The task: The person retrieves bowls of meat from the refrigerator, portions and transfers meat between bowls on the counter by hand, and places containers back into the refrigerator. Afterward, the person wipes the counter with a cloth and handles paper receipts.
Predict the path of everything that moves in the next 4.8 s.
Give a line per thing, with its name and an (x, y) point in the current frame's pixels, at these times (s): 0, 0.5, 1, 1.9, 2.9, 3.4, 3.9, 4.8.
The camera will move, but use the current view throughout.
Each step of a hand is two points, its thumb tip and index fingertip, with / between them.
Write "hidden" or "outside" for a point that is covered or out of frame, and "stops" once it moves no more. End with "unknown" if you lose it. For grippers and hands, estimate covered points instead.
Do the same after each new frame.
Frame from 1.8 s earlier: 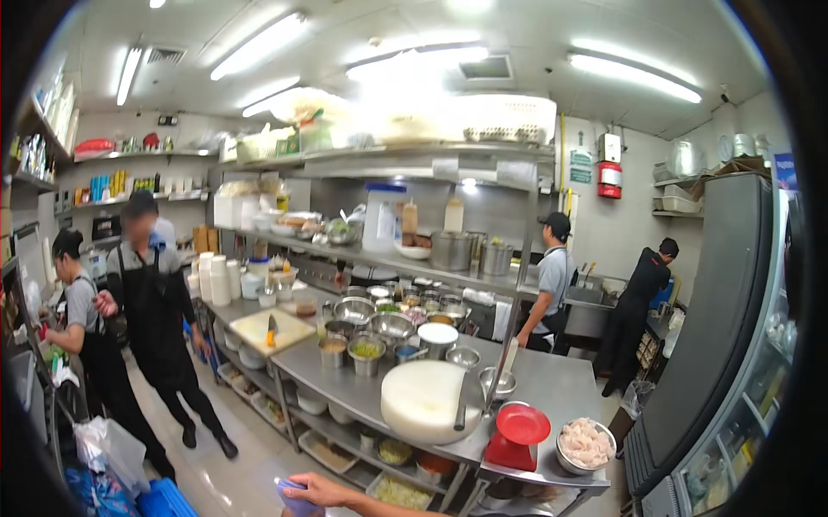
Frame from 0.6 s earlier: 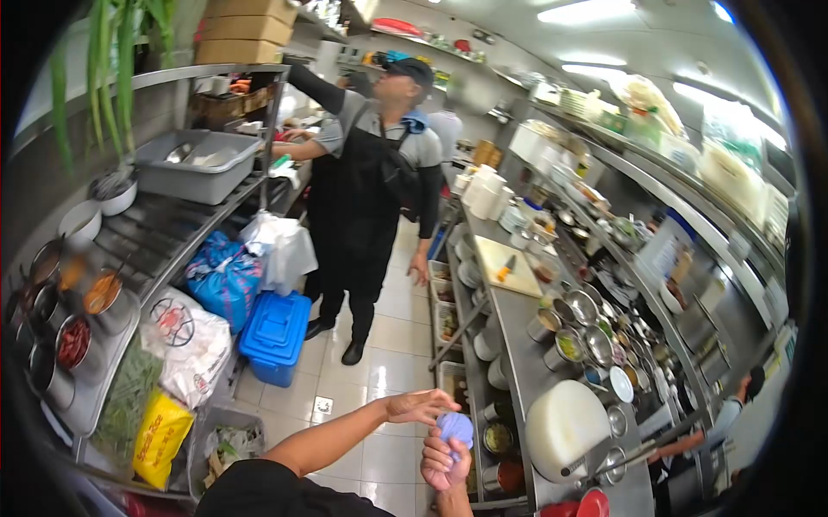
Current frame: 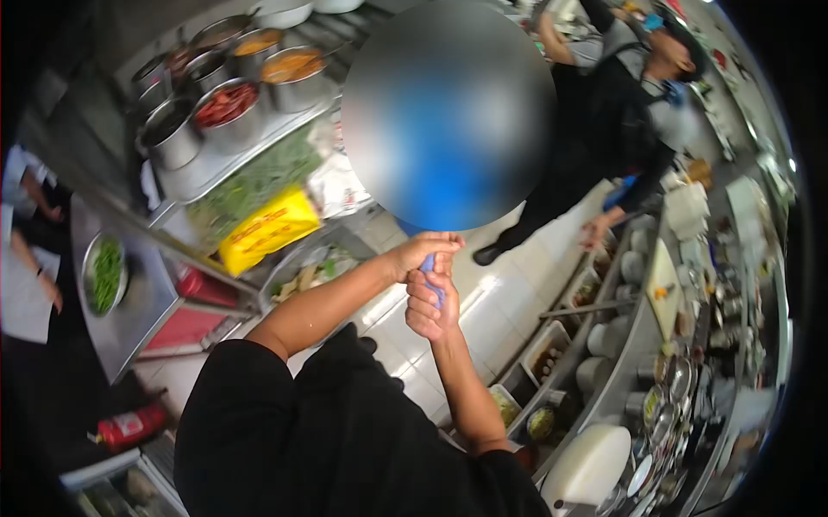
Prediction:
purple cloth: (431, 275) (426, 279) (422, 281) (525, 416) (613, 408) stops
left hand: (456, 246)/(461, 244) (324, 228)/(326, 230) (424, 280)/(420, 282) (537, 423)/(540, 417) (608, 374)/(610, 370) unknown
right hand: (435, 275)/(426, 282) (314, 267)/(315, 272) (421, 291)/(426, 281) (509, 465)/(528, 458) unknown

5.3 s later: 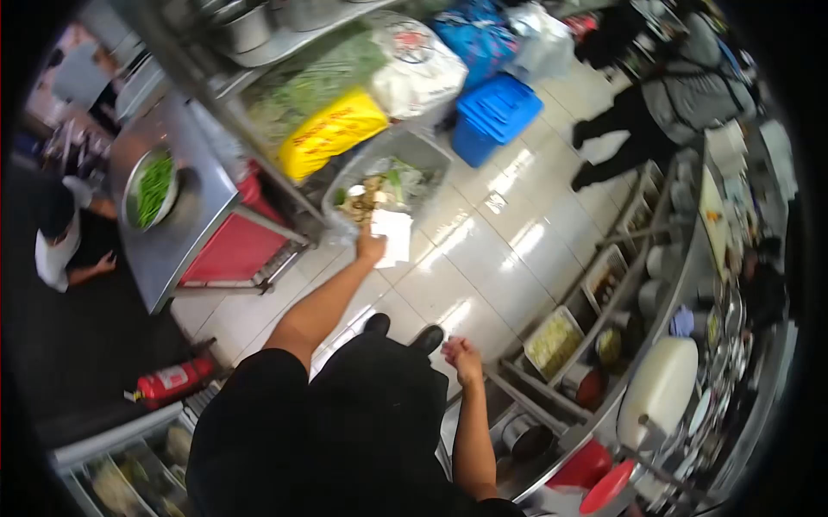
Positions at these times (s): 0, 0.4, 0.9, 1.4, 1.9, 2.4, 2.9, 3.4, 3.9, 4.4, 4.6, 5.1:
purple cloth: (682, 322) (682, 322) (682, 322) (682, 322) (682, 322) (684, 321) (702, 262) (699, 298) (692, 296) (687, 292) (687, 315) (681, 320)
bunch of white paper receipts: (391, 237) (364, 213) (376, 207) (377, 201) (390, 201) hidden hidden hidden hidden hidden hidden hidden
left hand: (383, 236)/(376, 229) (372, 202)/(366, 201) (370, 191)/(367, 194) (378, 184)/(367, 192) (421, 214)/(415, 221) (596, 223)/(590, 221) (716, 253)/(715, 265) (738, 258)/(737, 275) (715, 270)/(708, 277) (712, 287)/(706, 290) (712, 299)/(717, 299) (654, 219)/(651, 224)
right hand: (453, 338)/(449, 339) (447, 406)/(448, 410) (458, 393)/(460, 387) (498, 355)/(492, 371) (589, 302)/(595, 306) (687, 314)/(690, 324) (721, 252)/(716, 254) (721, 296)/(719, 288) (722, 292)/(716, 285) (708, 291)/(710, 289) (703, 319)/(707, 321) (692, 270)/(689, 271)

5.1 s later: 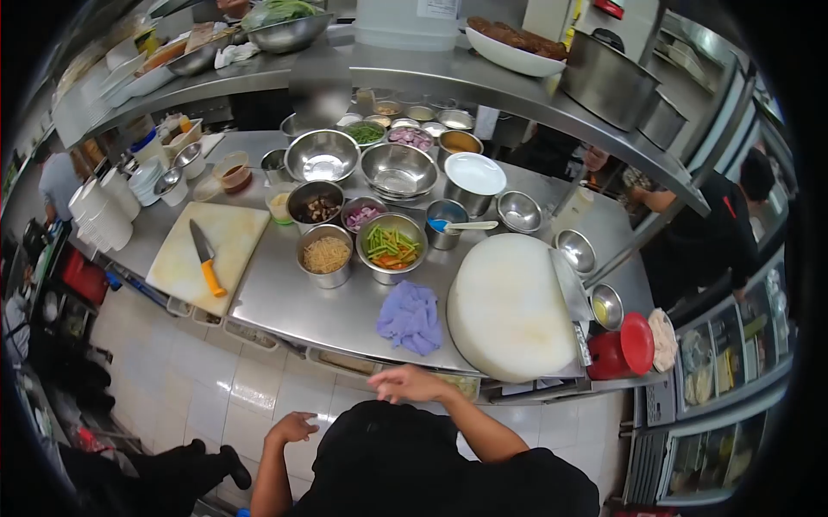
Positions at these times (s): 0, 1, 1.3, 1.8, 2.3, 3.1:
left hand: (317, 429)/(316, 416) (352, 437)/(353, 430) (354, 459)/(351, 458) (397, 508)/(400, 504) (411, 515)/(414, 514) outside/(400, 512)
right hand: (381, 390)/(373, 381) (390, 469)/(396, 464) (436, 488)/(438, 483) (426, 516)/(427, 513) outside outside

